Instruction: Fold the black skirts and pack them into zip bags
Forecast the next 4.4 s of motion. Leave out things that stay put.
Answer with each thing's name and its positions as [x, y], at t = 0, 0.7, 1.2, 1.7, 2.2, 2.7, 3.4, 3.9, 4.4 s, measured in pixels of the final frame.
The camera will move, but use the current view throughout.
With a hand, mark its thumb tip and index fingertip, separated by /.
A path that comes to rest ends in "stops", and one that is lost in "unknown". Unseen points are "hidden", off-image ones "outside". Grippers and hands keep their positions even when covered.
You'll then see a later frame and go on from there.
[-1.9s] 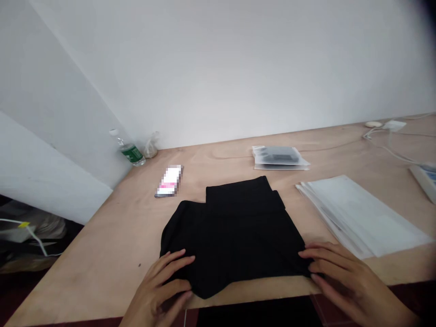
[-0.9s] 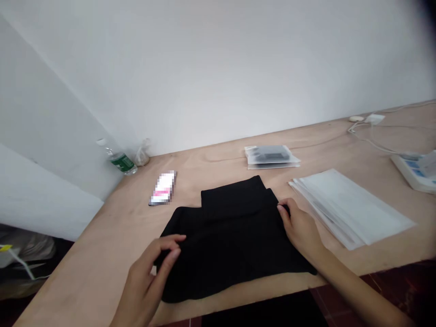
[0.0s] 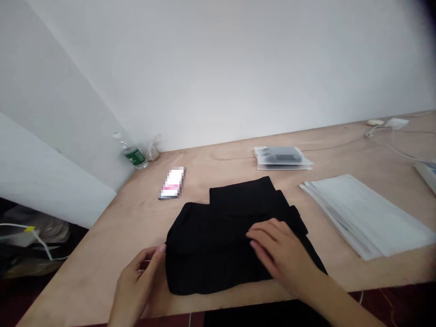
black skirt: [235, 234] [251, 225] [250, 224] [248, 224] [243, 222] [240, 222] [241, 222] [243, 231] [243, 231]
frosted zip bag: [369, 212] [369, 212] [369, 212] [369, 212] [369, 212] [369, 212] [372, 212] [268, 195] [225, 196]
left hand: [165, 248]/[164, 251] [237, 241]/[244, 236] [228, 231]/[210, 217] [232, 231]/[226, 208] [241, 250]/[253, 245] [245, 249]/[257, 250] [242, 250]/[256, 250] [250, 251]/[260, 238] [216, 231]/[221, 214]
right hand: [258, 241]/[248, 236] [246, 221]/[242, 211] [253, 224]/[246, 216] [269, 228]/[261, 221] [267, 227]/[263, 210] [242, 225]/[241, 205] [322, 215]/[332, 205] [276, 242]/[264, 217] [267, 224]/[260, 208]

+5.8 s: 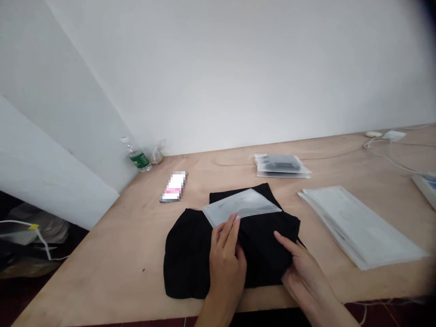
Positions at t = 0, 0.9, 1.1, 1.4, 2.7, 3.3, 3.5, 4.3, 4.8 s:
black skirt: [266, 243] [235, 221] [231, 218] [251, 220] [235, 227] [234, 229] [235, 232] [238, 229] [240, 234]
frosted zip bag: [240, 207] [227, 212] [224, 211] [250, 215] [235, 224] [234, 225] [234, 229] [236, 227] [239, 232]
left hand: [231, 242]/[242, 218] [226, 252]/[243, 228] [226, 255]/[244, 232] [241, 264]/[265, 244] [229, 246]/[238, 221] [232, 253]/[229, 222] [216, 269]/[216, 236] [198, 255]/[204, 257] [194, 254]/[200, 255]
right hand: [276, 230]/[270, 221] [241, 223]/[240, 217] [236, 223]/[237, 214] [257, 238]/[260, 230] [234, 225]/[229, 211] [234, 236]/[237, 212] [243, 247]/[242, 219] [208, 260]/[207, 262] [292, 253]/[289, 258]

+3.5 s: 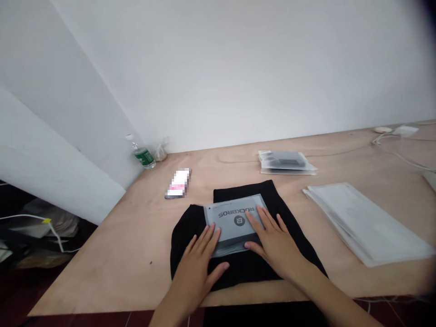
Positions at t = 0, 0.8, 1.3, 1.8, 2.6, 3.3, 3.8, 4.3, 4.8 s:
black skirt: [240, 227] [243, 224] [245, 229] [246, 232] [247, 233] [286, 140] [280, 155] [284, 153] [284, 153]
black skirt: [247, 267] [247, 267] [247, 267] [247, 267] [247, 267] [247, 267] [247, 267] [250, 233] [251, 231]
frosted zip bag: [239, 223] [242, 221] [245, 227] [246, 231] [247, 231] [285, 139] [280, 154] [284, 153] [284, 153]
left hand: [221, 262]/[221, 231] [204, 249]/[210, 250] [200, 247]/[206, 249] [271, 249]/[252, 211] [229, 234]/[225, 213] [214, 223]/[215, 211] [219, 227]/[221, 215] [218, 188]/[216, 187] [216, 194]/[218, 193]
right hand: [247, 242]/[246, 214] [214, 253]/[213, 256] [297, 248]/[294, 253] [249, 232]/[246, 211] [250, 257]/[241, 235] [303, 150]/[304, 147] [291, 165]/[290, 162] [271, 184]/[268, 176] [285, 190]/[279, 186]

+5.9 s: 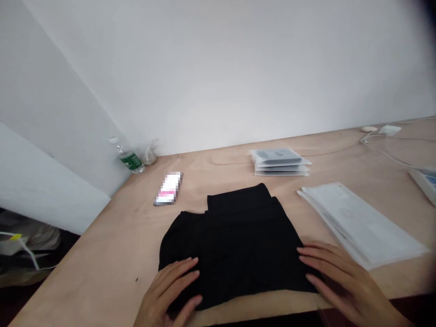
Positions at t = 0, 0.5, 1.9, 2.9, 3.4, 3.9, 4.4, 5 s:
black skirt: [242, 250] [239, 239] [241, 236] [238, 231] stops
left hand: [195, 295]/[201, 272] [180, 270]/[184, 266] [207, 231]/[204, 231] [205, 232]/[182, 217] [233, 257]/[246, 240] [240, 253]/[252, 248] [238, 263]/[251, 252] [239, 262]/[252, 249]
right hand: [315, 276]/[299, 256] [315, 242]/[306, 241] [227, 248]/[218, 224] [266, 238]/[254, 229] [259, 229]/[258, 211] [245, 231]/[240, 213] [266, 229]/[273, 204] [314, 228]/[314, 210]

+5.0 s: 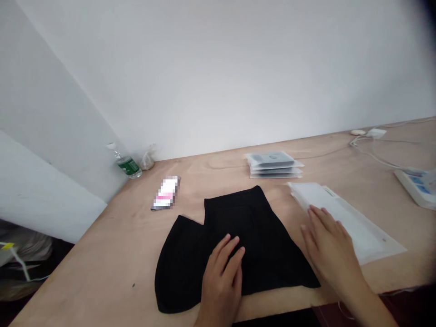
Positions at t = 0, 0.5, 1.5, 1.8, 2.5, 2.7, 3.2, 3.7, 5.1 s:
black skirt: [234, 230] [232, 246] [270, 254] [262, 248] [254, 231] [248, 224] [243, 223] [241, 233] [241, 232]
frosted zip bag: [344, 219] [226, 214] [214, 207] [224, 209] [233, 214] [234, 214] [242, 221] [241, 230] [239, 231]
left hand: [235, 262]/[247, 249] [213, 248]/[219, 231] [208, 243]/[212, 221] [220, 248]/[232, 221] [235, 257]/[251, 222] [236, 255]/[254, 225] [231, 260]/[252, 243] [230, 252]/[237, 259] [200, 258]/[206, 262]
right hand: [305, 227]/[306, 210] [258, 245]/[242, 229] [276, 241]/[264, 234] [270, 239]/[262, 231] [256, 226]/[259, 218] [252, 222]/[256, 217] [254, 223]/[245, 219] [249, 233]/[239, 221] [226, 262]/[220, 268]

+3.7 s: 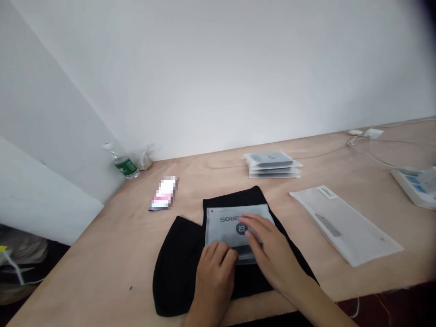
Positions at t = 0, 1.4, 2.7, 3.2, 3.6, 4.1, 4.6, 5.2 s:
black skirt: [240, 234] [239, 234] [239, 235] [239, 234] [245, 221] [273, 148] [269, 155] [272, 156]
frosted zip bag: [240, 232] [238, 233] [239, 234] [238, 232] [244, 220] [273, 147] [269, 154] [273, 155]
left hand: [230, 254]/[237, 261] [199, 260]/[205, 264] [242, 247]/[233, 219] [237, 246]/[228, 220] [216, 236]/[218, 218] [230, 240]/[228, 227] [230, 241]/[229, 227] [219, 229]/[214, 216]
right hand: [249, 234]/[238, 223] [226, 264]/[219, 271] [239, 270]/[234, 226] [253, 256]/[240, 248] [276, 223]/[270, 221] [284, 161]/[285, 162] [283, 168]/[278, 163] [261, 197]/[257, 187]

